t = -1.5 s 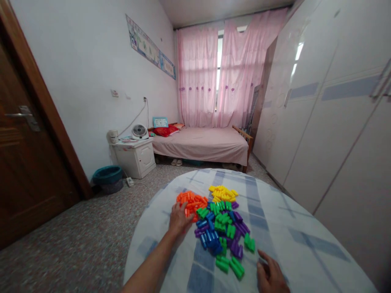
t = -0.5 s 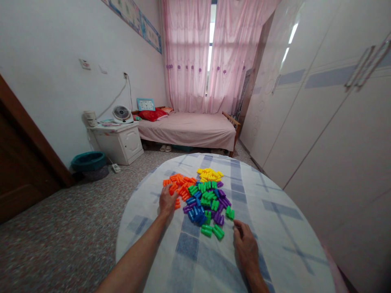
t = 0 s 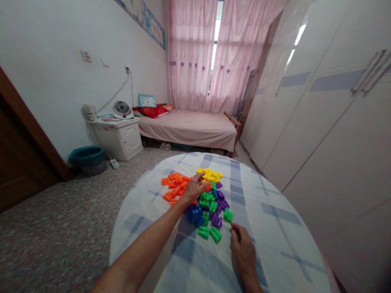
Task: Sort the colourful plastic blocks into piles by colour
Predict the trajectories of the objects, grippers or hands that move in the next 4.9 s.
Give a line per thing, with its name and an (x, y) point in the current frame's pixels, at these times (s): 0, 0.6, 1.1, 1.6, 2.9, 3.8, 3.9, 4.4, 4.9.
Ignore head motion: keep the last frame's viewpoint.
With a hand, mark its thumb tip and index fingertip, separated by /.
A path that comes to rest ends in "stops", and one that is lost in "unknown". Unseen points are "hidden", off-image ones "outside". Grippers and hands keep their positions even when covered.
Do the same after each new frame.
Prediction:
bunch of orange plastic blocks: (177, 186) (182, 189) (184, 190) (183, 193) (188, 196) (191, 188) (192, 187) (200, 190) (202, 194)

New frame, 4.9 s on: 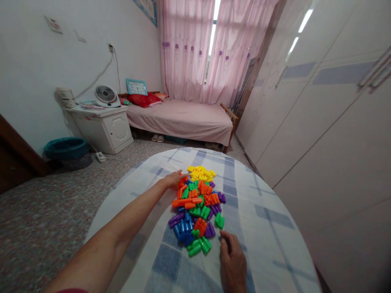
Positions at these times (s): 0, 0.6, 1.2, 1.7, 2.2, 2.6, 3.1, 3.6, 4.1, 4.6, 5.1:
bunch of orange plastic blocks: (193, 195) (193, 196) (192, 196) (194, 201) (194, 202) (194, 202) (197, 204) stops
left hand: (182, 189)/(187, 176) (178, 191)/(181, 185) (195, 189)/(196, 186) (180, 194)/(185, 179) (179, 188)/(180, 185) (192, 184)/(191, 183) (189, 192)/(191, 184) (176, 205)/(182, 195) (185, 188)/(186, 183) (195, 170)/(196, 167) (202, 166)/(204, 168)
right hand: (224, 240)/(220, 234) (224, 240)/(220, 234) (224, 240)/(220, 234) (224, 240)/(219, 234) (224, 240)/(219, 235) (225, 240)/(219, 234) (225, 241)/(219, 234) (225, 241)/(219, 234) (230, 212)/(228, 204) (207, 172)/(208, 170) (206, 162)/(201, 164)

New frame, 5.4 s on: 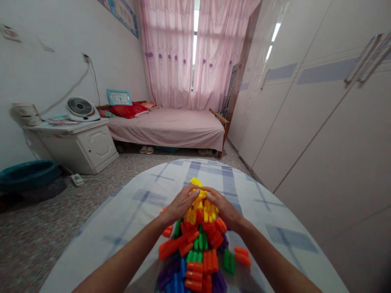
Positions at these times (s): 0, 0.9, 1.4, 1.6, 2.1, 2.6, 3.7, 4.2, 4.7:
bunch of yellow plastic blocks: (200, 208) (202, 240) (202, 240) (202, 240) (202, 240) (197, 239) (200, 267) (203, 255) outside
heap of mixed-colour plastic blocks: (197, 254) (197, 254) (197, 254) (196, 248) (197, 257) (194, 275) (193, 277) (192, 267) outside
left hand: (199, 189)/(203, 190) (197, 185)/(200, 187) (187, 191)/(187, 194) (192, 194)/(192, 198) (200, 190)/(202, 197) (178, 251)/(182, 232) outside/(165, 289) (174, 238)/(171, 229) (189, 243)/(192, 229)
right hand: (206, 194)/(199, 189) (200, 186)/(197, 186) (213, 195)/(209, 197) (210, 200)/(205, 199) (202, 190)/(198, 192) (211, 267)/(205, 242) outside unknown

